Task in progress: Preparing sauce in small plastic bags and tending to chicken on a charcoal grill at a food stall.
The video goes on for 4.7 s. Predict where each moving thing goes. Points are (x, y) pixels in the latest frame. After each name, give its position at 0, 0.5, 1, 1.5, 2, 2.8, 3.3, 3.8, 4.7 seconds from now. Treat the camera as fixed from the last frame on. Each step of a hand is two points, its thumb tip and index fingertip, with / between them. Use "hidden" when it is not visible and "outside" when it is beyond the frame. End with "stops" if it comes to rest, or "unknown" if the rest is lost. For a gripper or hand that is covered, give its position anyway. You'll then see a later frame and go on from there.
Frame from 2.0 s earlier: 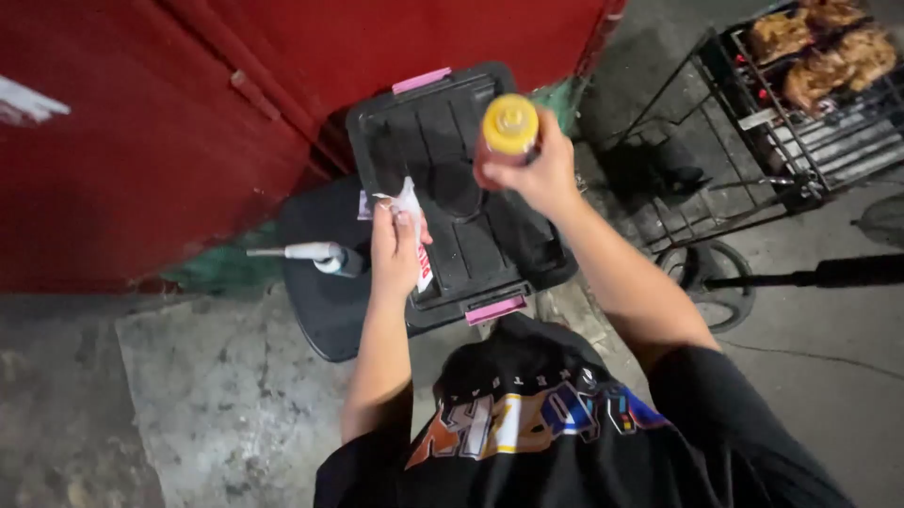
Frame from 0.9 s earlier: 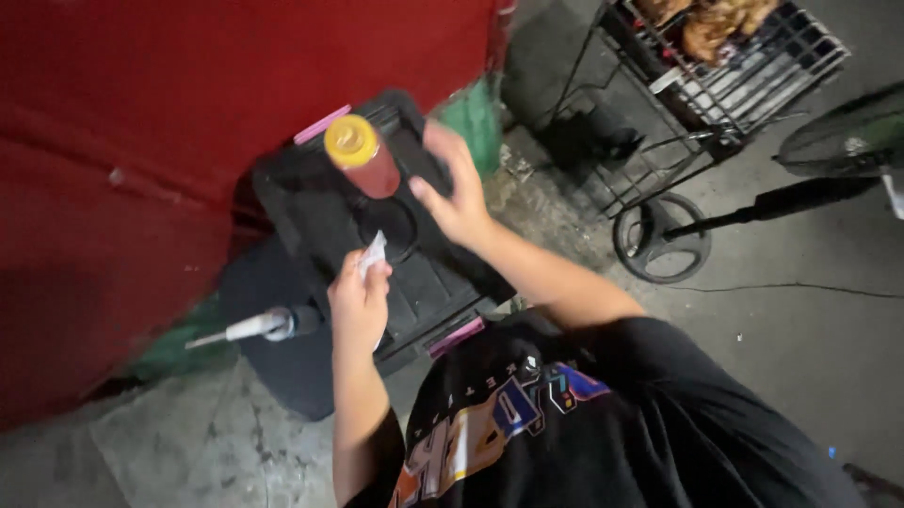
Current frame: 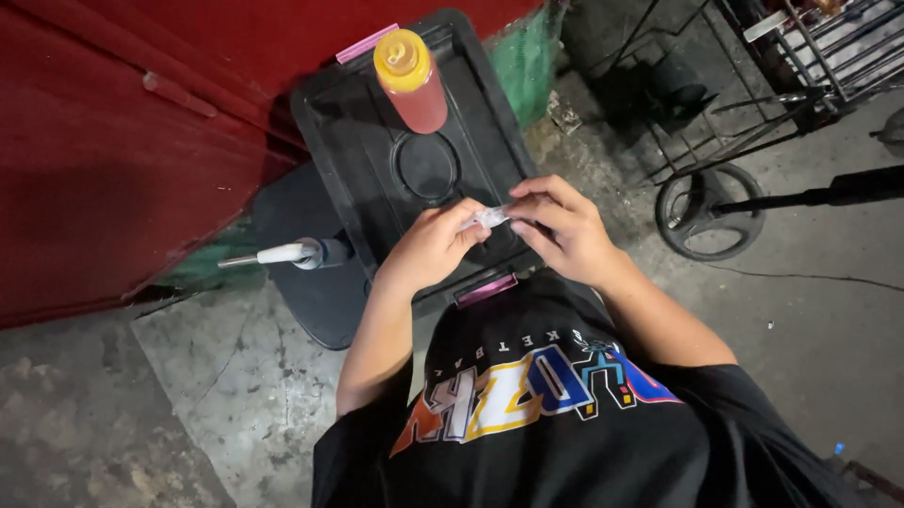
white and red pack of plastic bags: (483, 219) (504, 225) (513, 225) (506, 228) (502, 217) (481, 219) (440, 181) (419, 199) (419, 199)
narrow clear plastic sauce bag: hidden hidden hidden hidden hidden hidden (570, 152) (517, 248) (508, 225)
left hand: (487, 230)/(485, 223) (485, 236)/(485, 216) (507, 245)/(498, 220) (506, 238)/(496, 218) (492, 232)/(483, 210) (475, 220)/(484, 209) (438, 182)/(441, 171) (509, 215)/(544, 228) (506, 200)/(504, 203)
right hand: (512, 222)/(505, 214) (505, 226)/(508, 216) (515, 227)/(517, 226) (507, 226)/(507, 219) (517, 214)/(522, 216) (512, 192)/(507, 188) (636, 144)/(635, 140) (523, 260)/(519, 263) (525, 248)/(527, 199)

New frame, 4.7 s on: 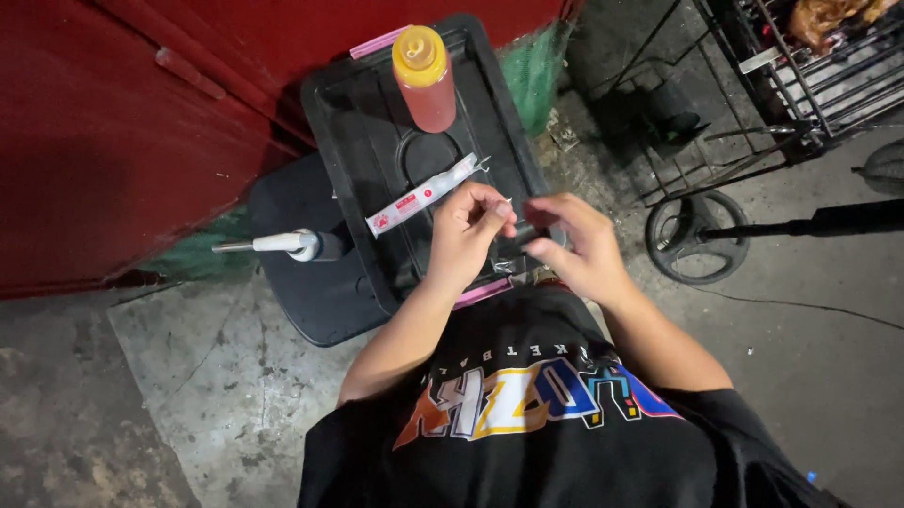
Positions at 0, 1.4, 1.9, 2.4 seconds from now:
narrow clear plastic sauce bag: (510, 226) (474, 223) (511, 242) (451, 358)
left hand: (509, 201)/(506, 204) (442, 201)/(430, 189) (500, 270)/(502, 278) outside
right hand: (525, 248)/(529, 202) (497, 239)/(496, 255) (504, 230)/(494, 222) (416, 121)/(445, 39)

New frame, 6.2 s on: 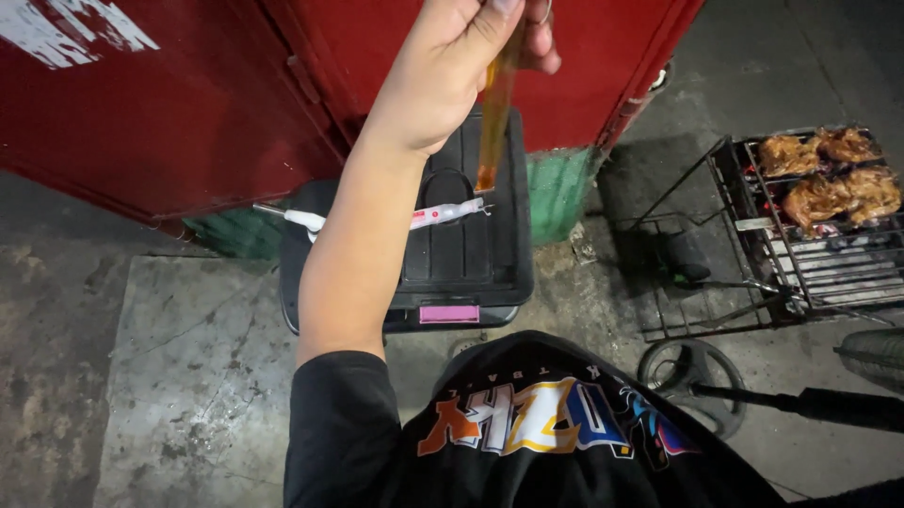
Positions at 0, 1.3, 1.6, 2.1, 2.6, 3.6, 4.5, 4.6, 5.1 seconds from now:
sauce squeeze bottle with yellow cap: hidden hidden (459, 120) (462, 127) (467, 129) (493, 138) stops
narrow clear plastic sauce bag: (496, 106) (370, 104) (344, 117) (379, 143) (460, 146) (621, 189) (682, 217) (683, 226) (659, 183)
left hand: outside/(544, 19) (368, 16)/(392, 33) (349, 53)/(349, 37) (372, 81)/(385, 59) (478, 85)/(500, 93) (675, 110)/(679, 126) (732, 117)/(745, 130) (733, 121)/(730, 138) (723, 86)/(721, 111)

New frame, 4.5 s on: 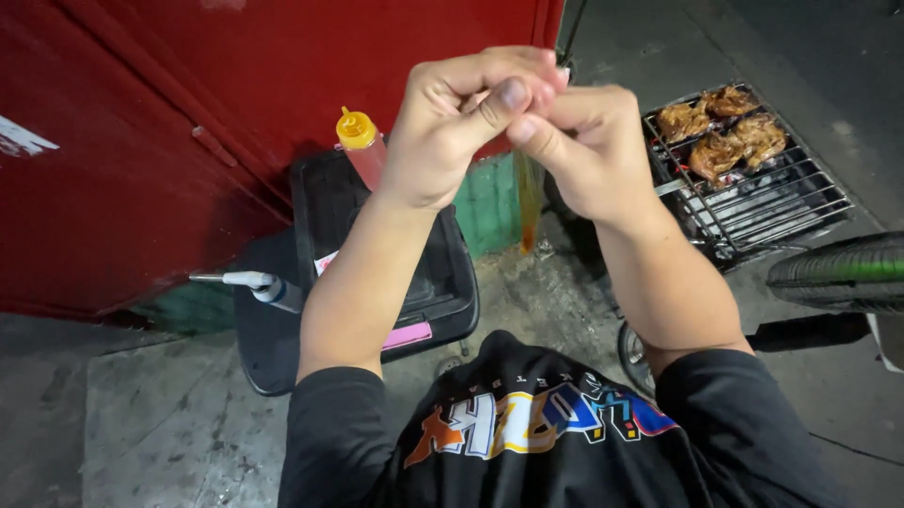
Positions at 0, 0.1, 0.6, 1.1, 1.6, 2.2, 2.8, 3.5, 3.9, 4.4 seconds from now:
narrow clear plastic sauce bag: (530, 183) (536, 192) (513, 160) (515, 161) (529, 195) (541, 159) (545, 152) (543, 158) (561, 175) (547, 151)
left hand: (530, 89)/(549, 98) (532, 93)/(543, 108) (512, 66)/(529, 87) (514, 64)/(533, 87) (568, 101)/(587, 104) (548, 31)/(562, 64) (553, 9)/(567, 49) (571, 44)/(588, 71) (569, 38)/(579, 73) (547, 3)/(557, 47)
right hand: (513, 125)/(544, 163) (511, 137)/(530, 170) (500, 192)/(489, 188) (508, 202)/(490, 198) (537, 169)/(517, 154) (532, 174)/(527, 204) (532, 197)/(515, 222) (548, 190)/(517, 157) (557, 124)/(554, 159) (534, 196)/(532, 229)

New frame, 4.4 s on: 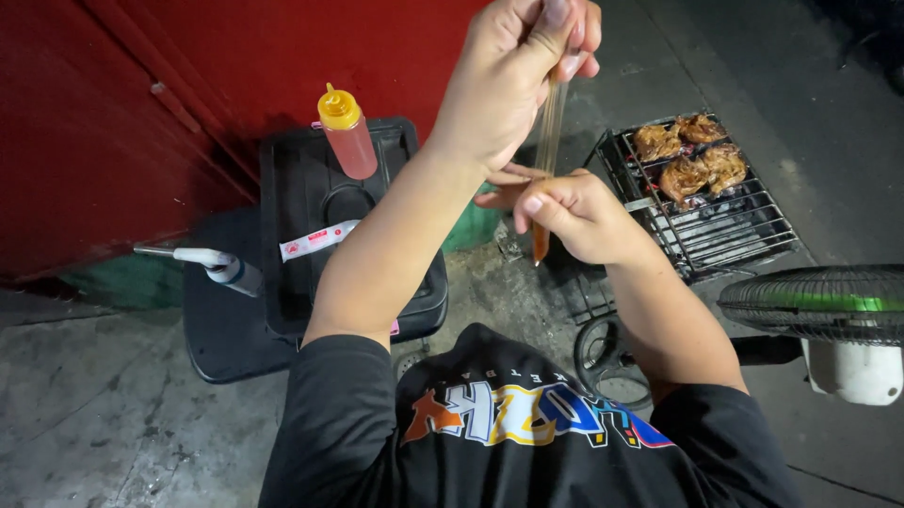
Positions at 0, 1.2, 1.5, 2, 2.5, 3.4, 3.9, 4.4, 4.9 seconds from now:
narrow clear plastic sauce bag: (547, 155) (659, 172) (622, 198) (566, 296) (551, 346) (546, 336) (541, 335) (580, 352) (559, 352)
left hand: (571, 0)/(571, 49) (575, 198)/(589, 224) (588, 223)/(595, 198) (546, 296)/(548, 303) (549, 332)/(548, 337) (530, 339)/(541, 320) (535, 337)/(542, 330) (576, 355)/(581, 358) (554, 351)/(561, 350)
right hand: (526, 199)/(518, 233) (634, 180)/(586, 171) (637, 176)/(601, 159) (598, 281)/(572, 259) (588, 325)/(578, 300) (570, 336)/(571, 343) (548, 330)/(547, 349) (587, 351)/(584, 366) (565, 346)/(565, 361)

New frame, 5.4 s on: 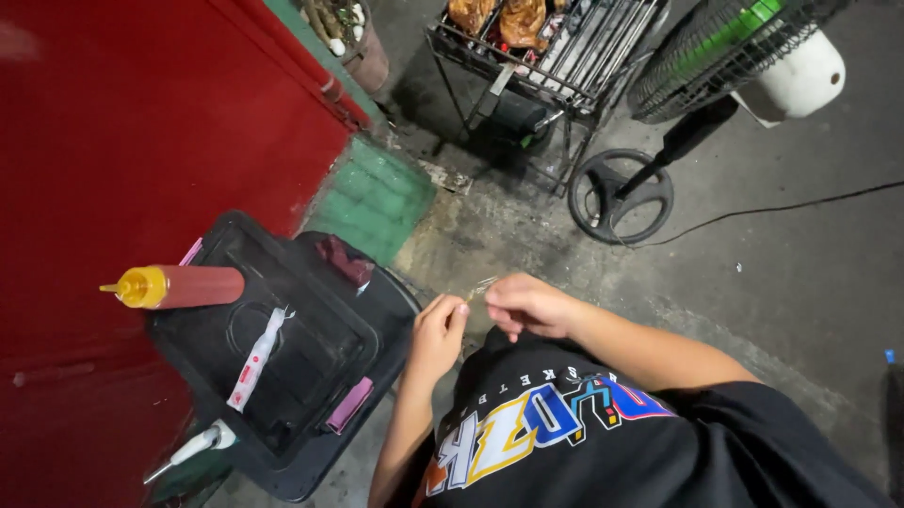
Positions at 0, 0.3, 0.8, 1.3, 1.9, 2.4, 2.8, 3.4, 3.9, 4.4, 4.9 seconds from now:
narrow clear plastic sauce bag: (475, 294) (494, 344) (510, 313) (492, 307) (498, 310) (500, 299) (482, 322) (479, 316) (477, 309) (458, 296) (271, 312)
left hand: (465, 305)/(470, 313) (502, 313)/(513, 329) (515, 317)/(519, 311) (492, 311)/(491, 301) (500, 297)/(502, 300) (492, 296)/(497, 288) (487, 296)/(490, 301) (479, 288)/(486, 293) (481, 281)/(486, 279) (462, 282)/(466, 283) (262, 327)/(262, 328)
right hand: (483, 304)/(493, 316) (526, 309)/(496, 302) (531, 297)/(536, 314) (504, 303)/(504, 308) (502, 307)/(483, 289) (501, 295)/(482, 271) (490, 292)/(475, 270) (489, 299)/(511, 296) (475, 261)/(499, 264) (452, 235)/(463, 238) (384, 322)/(389, 318)

